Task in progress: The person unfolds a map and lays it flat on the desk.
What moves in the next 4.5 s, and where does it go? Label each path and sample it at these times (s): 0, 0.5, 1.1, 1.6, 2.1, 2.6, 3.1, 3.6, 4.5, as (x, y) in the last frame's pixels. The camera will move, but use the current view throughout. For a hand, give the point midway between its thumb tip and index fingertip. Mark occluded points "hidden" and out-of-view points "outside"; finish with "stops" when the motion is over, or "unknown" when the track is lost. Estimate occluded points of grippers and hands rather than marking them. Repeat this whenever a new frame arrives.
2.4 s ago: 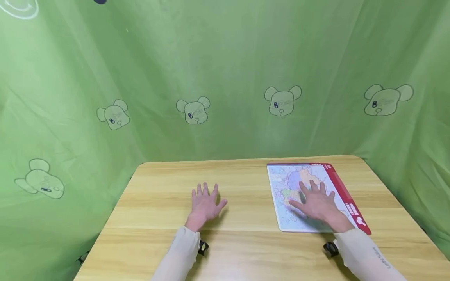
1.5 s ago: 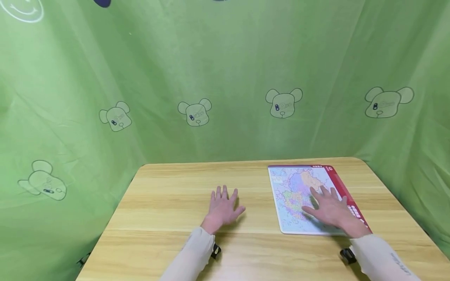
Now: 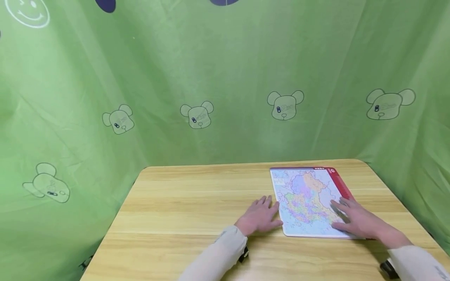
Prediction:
colorful map with red border: (315, 199) (315, 198) (315, 199) (314, 199) (310, 199) (305, 199) (298, 198) (291, 197) (278, 197)
left hand: (292, 211) (302, 216) (307, 224) (305, 224) unknown
right hand: (340, 213) (344, 217) (347, 222) (345, 223) (342, 223) (336, 222) (330, 221) (322, 219) (309, 219)

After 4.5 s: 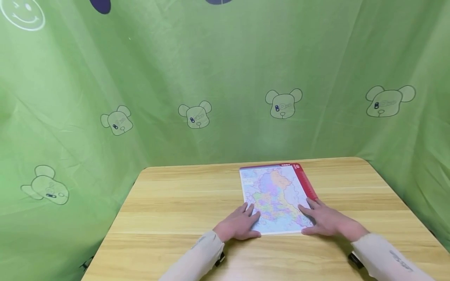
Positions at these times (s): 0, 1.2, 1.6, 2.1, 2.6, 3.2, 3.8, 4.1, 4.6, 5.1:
colorful map with red border: (278, 196) (263, 197) (259, 197) (252, 200) (252, 200) (250, 199) stops
right hand: (309, 218) (293, 219) (289, 220) (283, 222) (282, 221) (282, 218) (282, 215) (281, 212) (280, 208) (279, 206)

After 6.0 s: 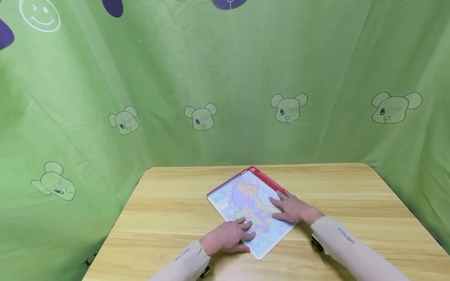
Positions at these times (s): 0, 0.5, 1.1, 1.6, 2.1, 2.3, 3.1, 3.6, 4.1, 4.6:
left hand: (264, 240) (268, 242) (270, 242) (273, 242) (274, 241) (272, 239) (247, 221) (241, 214) (241, 215) unknown
right hand: (280, 206) (280, 204) (280, 203) (278, 202) (279, 201) (280, 201) (286, 220) (283, 232) unknown

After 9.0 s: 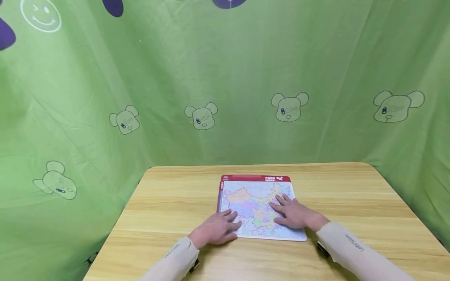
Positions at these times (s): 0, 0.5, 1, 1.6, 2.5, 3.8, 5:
left hand: (251, 228) (252, 229) (253, 230) (254, 231) (249, 216) (247, 217) unknown

